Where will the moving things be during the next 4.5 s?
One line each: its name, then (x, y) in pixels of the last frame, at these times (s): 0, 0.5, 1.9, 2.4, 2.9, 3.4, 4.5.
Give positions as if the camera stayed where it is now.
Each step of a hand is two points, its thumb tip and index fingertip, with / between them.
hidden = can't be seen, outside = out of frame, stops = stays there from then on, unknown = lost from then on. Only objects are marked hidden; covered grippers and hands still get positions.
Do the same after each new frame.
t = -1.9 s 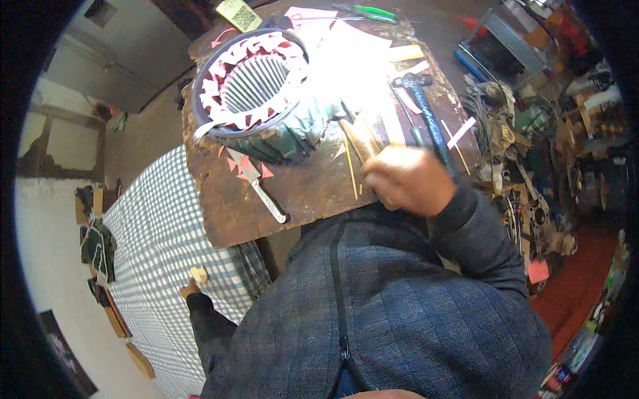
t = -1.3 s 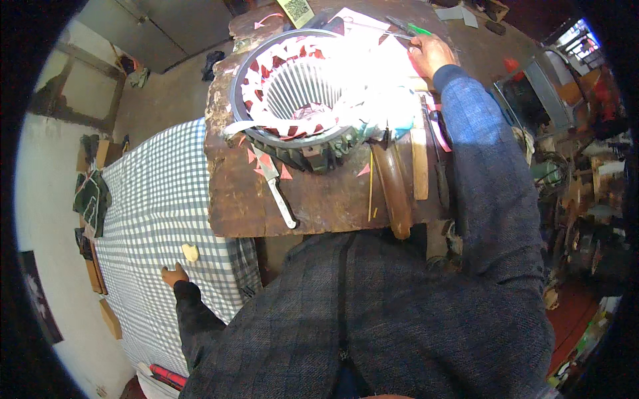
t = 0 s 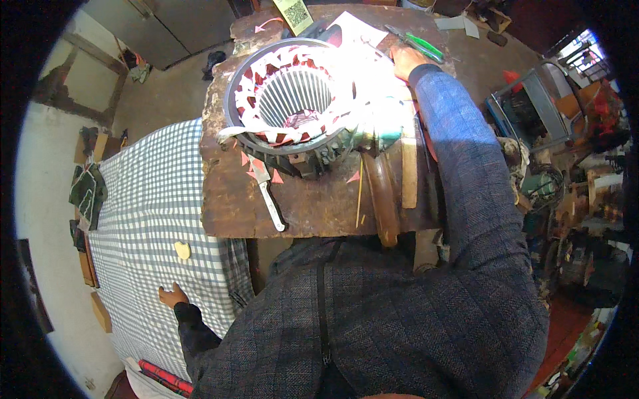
long steel scissors: (379, 48) (406, 47) (451, 197) (476, 181) (462, 267) (413, 254) (373, 278)
white cloth ribbon: (292, 148) (292, 148) (292, 148) (318, 123) (314, 131) (312, 130) (301, 132)
left hand: (173, 283)/(159, 287) (138, 248)/(123, 247) (283, 111)/(281, 101) (288, 115)/(295, 100) (288, 129)/(288, 114) (290, 130)/(287, 116) (288, 123)/(274, 115)
right hand: (397, 62)/(396, 56) (423, 52)/(420, 41) (462, 183)/(461, 174) (463, 176)/(458, 172) (448, 243)/(422, 234) (365, 287)/(361, 283) (406, 319)/(384, 303)

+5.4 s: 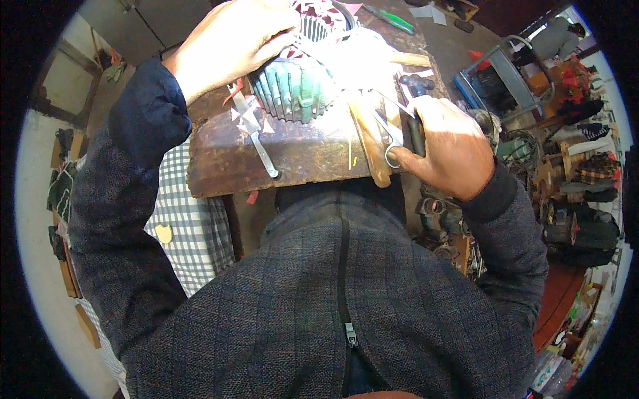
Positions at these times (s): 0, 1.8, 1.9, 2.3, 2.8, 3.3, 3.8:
long steel scissors: (361, 103) (367, 105) (367, 104) (360, 100) (361, 98) (353, 100) (348, 87)
white cloth ribbon: (310, 47) (330, 28) (330, 27) (340, 22) (343, 20) (345, 22) (328, 11)
left hand: (295, 39)/(301, 25) (320, 26)/(299, 30) (322, 25)/(299, 29) (327, 24)/(298, 22) (332, 22)/(301, 18) (332, 26)/(309, 21) outside
right hand: (401, 149)/(412, 108) (400, 169)/(422, 159) (399, 168)/(422, 158) (385, 150)/(395, 117) (389, 150)/(396, 116) (377, 144)/(372, 105) (361, 144)/(368, 115)

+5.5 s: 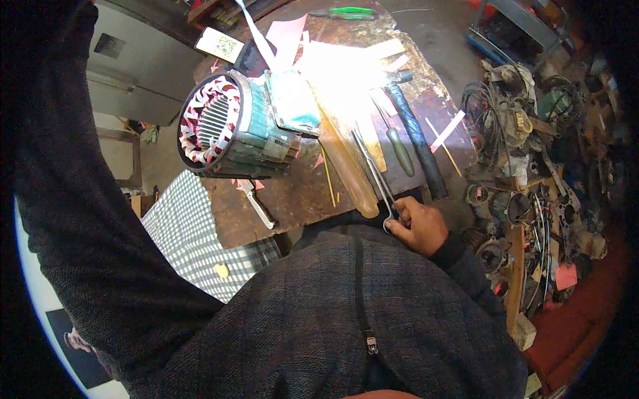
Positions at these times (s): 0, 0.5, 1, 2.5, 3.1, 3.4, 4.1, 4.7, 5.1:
long steel scissors: (375, 178) (382, 176) (393, 159) (379, 136) stops
flat wooden stick: (377, 51) (377, 51) (377, 51) (377, 51) (377, 51) hidden hidden outside (180, 51)
right hand: (388, 226)/(399, 206) (392, 223)/(401, 205) (397, 198)/(405, 178) (390, 141)/(386, 114) (337, 59)/(336, 43) (325, 54)/(325, 40) (336, 62)/(335, 55) outside unknown

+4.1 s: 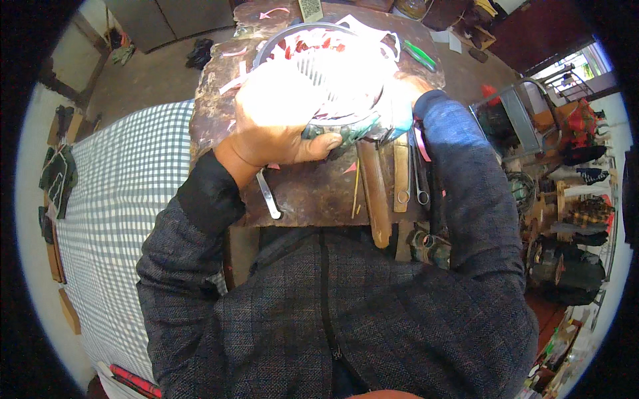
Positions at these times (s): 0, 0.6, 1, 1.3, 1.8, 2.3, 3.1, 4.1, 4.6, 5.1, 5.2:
flat wooden stick: hidden (527, 36) outside outside (323, 2) outside outside (355, 7) (322, 6) stops
left hand: (332, 135)/(319, 95) (343, 128)/(328, 90) (377, 125)/(366, 86) (379, 122)/(368, 90) (380, 123)/(361, 109) (379, 123)/(365, 105) (371, 122)/(364, 94) (380, 123)/(371, 90) (363, 89)/(355, 50) outside/(313, 5) outside/(315, 6)
right hand: (390, 87)/(388, 80) (510, 8)/(507, 1) unknown

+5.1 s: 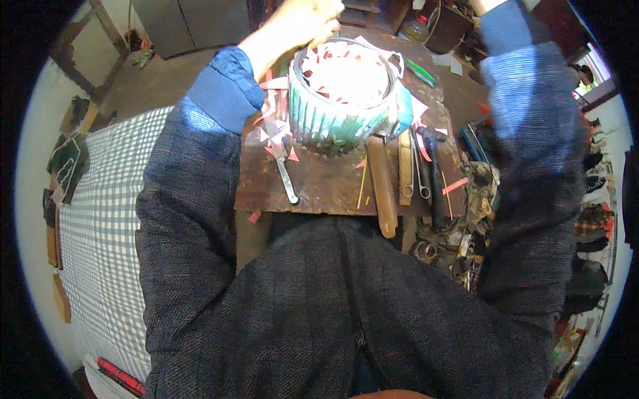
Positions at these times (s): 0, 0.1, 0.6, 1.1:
flat wooden stick: (339, 26) (339, 26) (338, 27) (316, 23)
left hand: (342, 9)/(338, 23) (346, 8)/(340, 24) (324, 58)/(307, 44) (328, 63)/(299, 51)

